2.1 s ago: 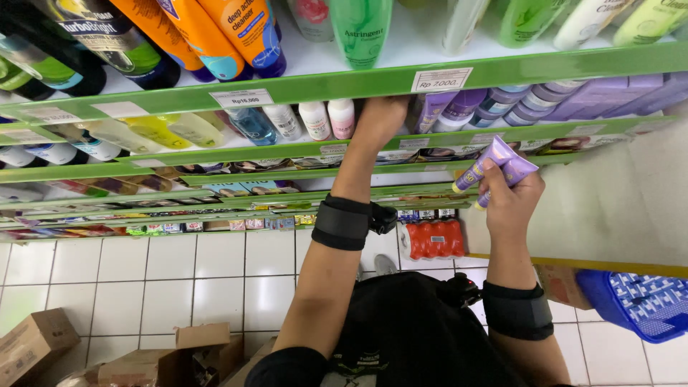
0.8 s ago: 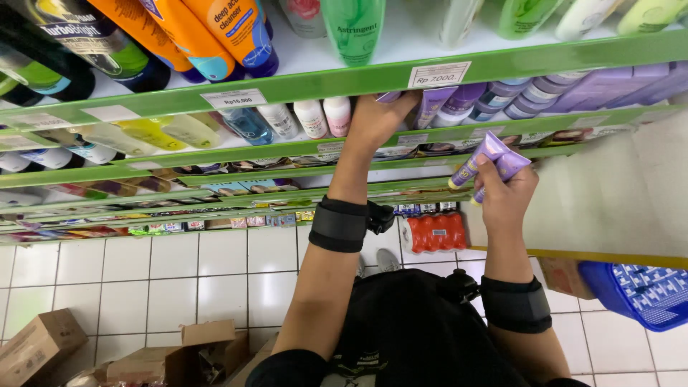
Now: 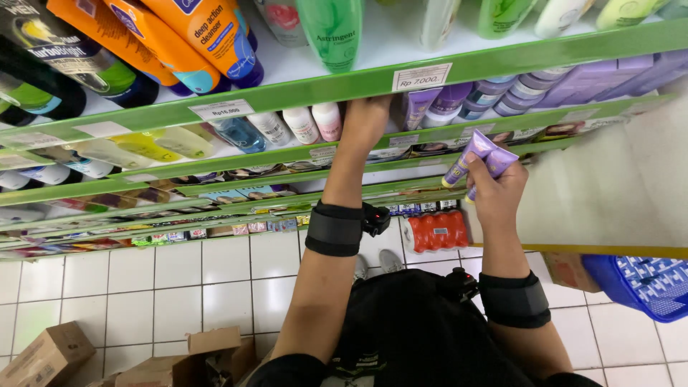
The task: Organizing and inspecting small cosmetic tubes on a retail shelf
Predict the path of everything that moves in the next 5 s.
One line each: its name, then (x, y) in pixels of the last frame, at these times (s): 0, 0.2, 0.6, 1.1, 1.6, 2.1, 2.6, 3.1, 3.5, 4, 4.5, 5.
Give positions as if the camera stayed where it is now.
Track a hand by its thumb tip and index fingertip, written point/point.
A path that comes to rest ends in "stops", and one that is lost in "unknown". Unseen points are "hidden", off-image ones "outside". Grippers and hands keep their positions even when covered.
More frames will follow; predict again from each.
left hand: (388, 87)/(388, 77) (384, 85)/(383, 77) (389, 85)/(388, 81) (393, 86)/(393, 75) (385, 86)/(386, 77) (400, 84)/(400, 78) (401, 81)/(399, 73) (400, 82)/(403, 76) (398, 85)/(400, 75) (395, 98)/(397, 82) (400, 92)/(402, 81) (394, 102)/(397, 87)
right hand: (471, 155)/(472, 166) (473, 155)/(474, 165) (475, 151)/(477, 148) (474, 150)/(475, 156) (483, 147)/(485, 153) (481, 149)/(483, 155) (479, 151)/(480, 157) (478, 153)/(479, 161) (480, 153)/(481, 163) (482, 152)/(483, 159) stops

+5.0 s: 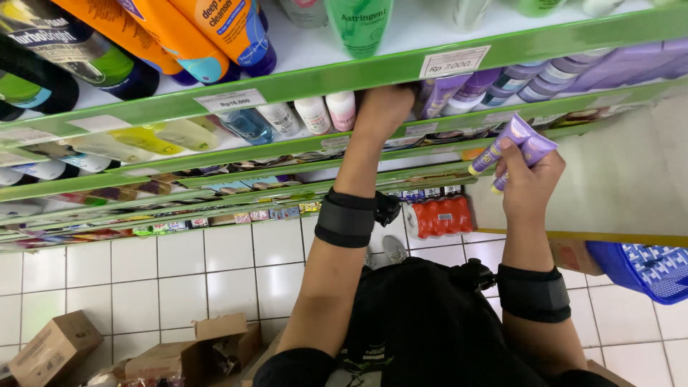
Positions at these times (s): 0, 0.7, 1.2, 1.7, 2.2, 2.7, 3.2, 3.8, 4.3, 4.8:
purple sunscreen tube with yellow cap: (500, 145) (504, 144) (514, 138) (500, 144) (454, 143) (408, 103) (414, 92) hidden hidden (402, 91)
purple sunscreen tube with yellow cap: (526, 158) (530, 158) (543, 153) (534, 154) (488, 145) (513, 144) (520, 152) (510, 156) stops
left hand: (407, 88)/(410, 71) (406, 84)/(410, 68) (404, 84)/(403, 61) (414, 121)/(431, 96) (445, 163)/(435, 143) (409, 121)/(392, 104) (405, 106)/(393, 83) (394, 88)/(385, 76) (406, 85)/(397, 71) (406, 91)/(394, 73)
right hand: (505, 140)/(507, 149) (508, 139)/(509, 149) (520, 137)/(517, 146) (507, 145)/(505, 149) (459, 147)/(455, 136) (522, 129)/(518, 118) (527, 133)/(518, 123) (515, 139)/(506, 129) stops

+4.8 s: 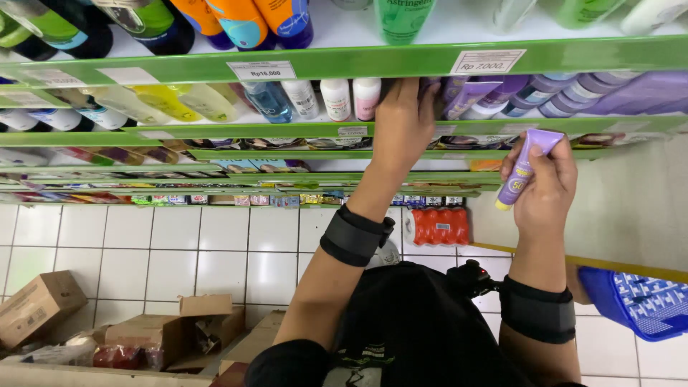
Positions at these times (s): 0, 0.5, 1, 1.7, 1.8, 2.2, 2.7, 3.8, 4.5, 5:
purple sunscreen tube with yellow cap: (526, 166) (528, 165) (533, 162) (514, 158) (501, 154) (454, 137) (432, 102) (440, 93) (434, 93) (434, 93)
left hand: (433, 86)/(423, 66) (431, 92)/(425, 67) (431, 94)/(420, 63) (410, 117)/(418, 93) (416, 123)/(425, 104) (449, 152)/(440, 125) (432, 114)/(417, 95) (449, 106)/(414, 70) (438, 109)/(414, 72) (438, 108)/(417, 73)
right hand: (536, 146)/(527, 138) (538, 145)/(531, 136) (543, 145)/(536, 136) (521, 153)/(528, 140) (506, 153)/(520, 132) (456, 141)/(465, 120) (509, 124)/(511, 115) (473, 113)/(501, 92) (465, 97)/(478, 95) (476, 92)/(498, 69)

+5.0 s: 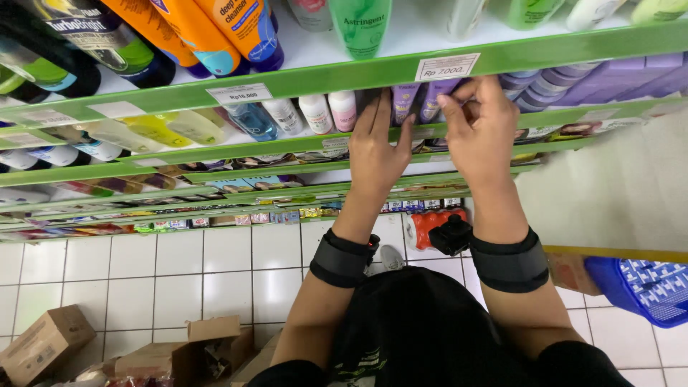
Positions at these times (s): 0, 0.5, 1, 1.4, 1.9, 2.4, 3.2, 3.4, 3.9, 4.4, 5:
purple sunscreen tube with yellow cap: hidden hidden hidden hidden hidden hidden hidden hidden (418, 147) (505, 144) (535, 120)
purple sunscreen tube with yellow cap: (403, 101) (402, 102) (401, 101) (402, 100) (403, 101) (404, 101) (396, 100) (396, 102) (421, 172) (512, 167) (520, 154)
left hand: (409, 116)/(385, 84) (408, 116)/(384, 84) (407, 116)/(385, 86) (408, 116)/(386, 86) (408, 117)/(385, 85) (411, 116)/(384, 84) (404, 100)/(386, 93) (403, 108)/(382, 94) (415, 154)/(402, 127) (463, 179)/(458, 158) (407, 98)/(400, 70)
right hand: (442, 97)/(459, 74) (421, 110)/(460, 74) (438, 95)/(454, 69) (442, 92)/(455, 71) (444, 92)/(457, 70) (452, 100)/(472, 65) (472, 112)/(477, 93) (474, 116)/(476, 101) (395, 187)/(411, 122) (481, 147)/(485, 148) (503, 136)/(512, 122)

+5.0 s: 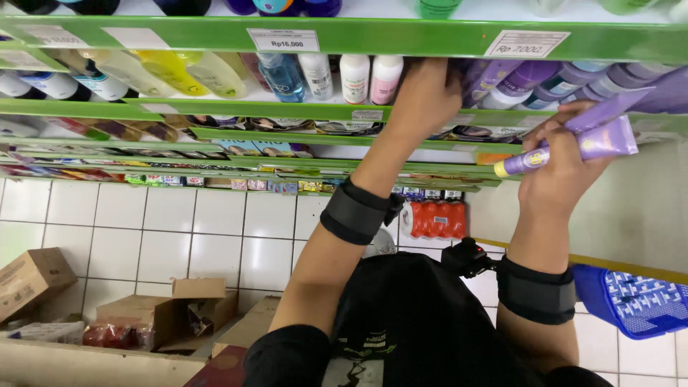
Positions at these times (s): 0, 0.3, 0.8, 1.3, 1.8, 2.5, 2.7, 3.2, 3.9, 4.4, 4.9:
purple sunscreen tube with yellow cap: (602, 113) (597, 113) (590, 115) (583, 116) (581, 117) (579, 115) (582, 118) (579, 119) (576, 118) stops
purple sunscreen tube with yellow cap: (570, 149) (568, 149) (560, 152) (556, 152) (555, 154) (553, 152) (555, 154) (551, 156) (550, 154) stops
left hand: (452, 75)/(452, 43) (454, 75)/(458, 45) (446, 75)/(450, 38) (456, 71)/(465, 42) (455, 57)/(454, 41) (466, 44)/(466, 25) (462, 44)/(462, 26) (454, 51)/(450, 30) (466, 31)/(454, 9) (463, 42)/(455, 23) (464, 37)/(459, 21)
right hand: (555, 128)/(569, 114) (553, 130)/(564, 116) (547, 130)/(564, 114) (543, 133)/(560, 113) (542, 134)/(559, 115) (542, 133)/(554, 115) (542, 134)/(556, 117) (540, 136)/(556, 119) (536, 140)/(550, 123) (537, 138)/(553, 117) (533, 134)/(541, 124)

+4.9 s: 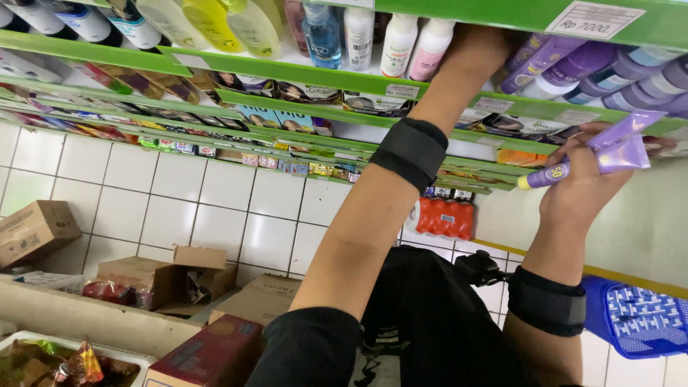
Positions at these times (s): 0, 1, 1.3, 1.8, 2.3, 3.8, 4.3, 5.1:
purple sunscreen tube with yellow cap: (621, 130) (614, 131) (617, 134) (612, 86) (669, 137) outside outside outside
purple sunscreen tube with yellow cap: (586, 166) (582, 167) (582, 169) (561, 126) (613, 158) (633, 172) stops
purple sunscreen tube with yellow cap: (537, 63) (537, 63) (537, 63) (560, 79) (615, 104) (674, 124) (671, 129) (675, 133)
purple sunscreen tube with yellow cap: (523, 52) (523, 52) (535, 62) (539, 58) (541, 54) hidden hidden hidden
left hand: (509, 33)/(506, 15) (498, 75)/(521, 41) (511, 77)/(530, 45) (512, 80)/(529, 46) (521, 74)/(523, 30) (532, 51)/(510, 24) (523, 48)/(507, 25) (525, 43)/(509, 19)
right hand: (575, 143)/(586, 133) (572, 148)/(594, 130) (571, 148)/(594, 132) (532, 96)/(638, 73) (599, 112)/(666, 106) (614, 131)/(670, 134) (613, 135)/(666, 139) (612, 139)/(665, 141)

